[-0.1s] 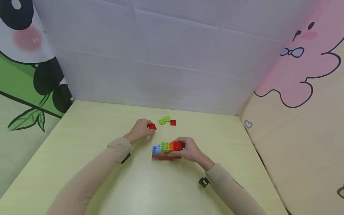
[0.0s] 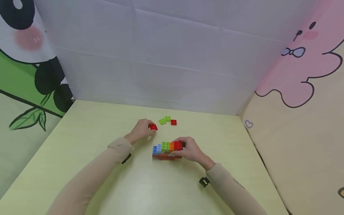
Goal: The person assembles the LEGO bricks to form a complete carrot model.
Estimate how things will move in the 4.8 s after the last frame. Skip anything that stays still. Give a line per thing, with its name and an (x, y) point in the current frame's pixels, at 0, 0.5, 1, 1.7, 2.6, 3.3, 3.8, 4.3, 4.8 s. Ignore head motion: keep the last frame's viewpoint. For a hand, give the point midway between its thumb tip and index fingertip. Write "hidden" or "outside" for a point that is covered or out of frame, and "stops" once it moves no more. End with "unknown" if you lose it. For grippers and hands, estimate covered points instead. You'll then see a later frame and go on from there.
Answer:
red square LEGO brick: (154, 127) (155, 127) (160, 136) (161, 143) (162, 144) (162, 144) (161, 144) (162, 144) (165, 144)
left hand: (150, 128) (152, 128) (158, 138) (160, 143) (160, 144) (160, 145) (160, 145) (160, 146) (165, 145)

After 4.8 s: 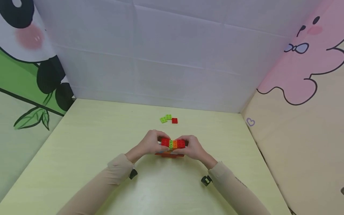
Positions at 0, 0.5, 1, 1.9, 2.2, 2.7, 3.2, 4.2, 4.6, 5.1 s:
red square LEGO brick: (175, 121) (175, 121) (175, 121) (175, 121) (173, 121) (177, 123) (177, 122) (173, 135) (172, 138) (172, 141)
right hand: (169, 146) (168, 146) (170, 138) (170, 121) (168, 121) (172, 124) (172, 122) (167, 137) (166, 141) (166, 144)

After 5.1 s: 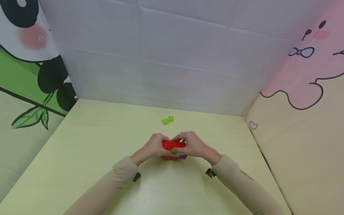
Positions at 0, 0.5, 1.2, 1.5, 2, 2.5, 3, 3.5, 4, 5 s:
right hand: (167, 147) (167, 147) (167, 148) (167, 149) (167, 149) (167, 149) (166, 148) (166, 149) (167, 149) (168, 122)

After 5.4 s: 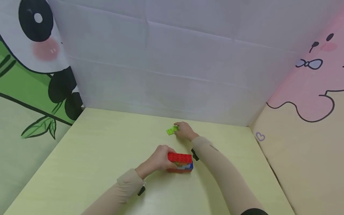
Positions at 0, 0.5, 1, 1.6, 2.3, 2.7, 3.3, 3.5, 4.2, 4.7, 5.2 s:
lime green LEGO brick: (175, 128) (179, 132) (185, 133) (191, 140) (195, 155) (195, 157) stops
right hand: (170, 128) (173, 131) (179, 133) (183, 140) (187, 154) (186, 157) (185, 158) (184, 158) (184, 158) (182, 159) (178, 159)

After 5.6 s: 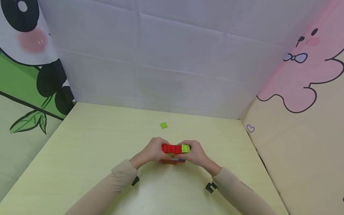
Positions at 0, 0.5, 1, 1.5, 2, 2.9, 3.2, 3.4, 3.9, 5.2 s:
lime green LEGO brick: (164, 125) (164, 125) (164, 125) (164, 125) (163, 125) (159, 129) (158, 134) (158, 138) (160, 144) (161, 146)
left hand: (168, 154) (165, 151) (156, 130) (158, 124) (160, 126) (157, 130) (156, 134) (156, 138) (158, 145) (159, 146)

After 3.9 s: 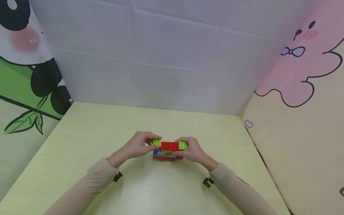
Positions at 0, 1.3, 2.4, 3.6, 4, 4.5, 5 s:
lime green LEGO brick: (183, 146) (182, 145) (182, 146) (183, 145) (182, 145) (182, 143) (182, 139)
left hand: (156, 143) (157, 145) (157, 146) (157, 151) (156, 152) (154, 150) (153, 147)

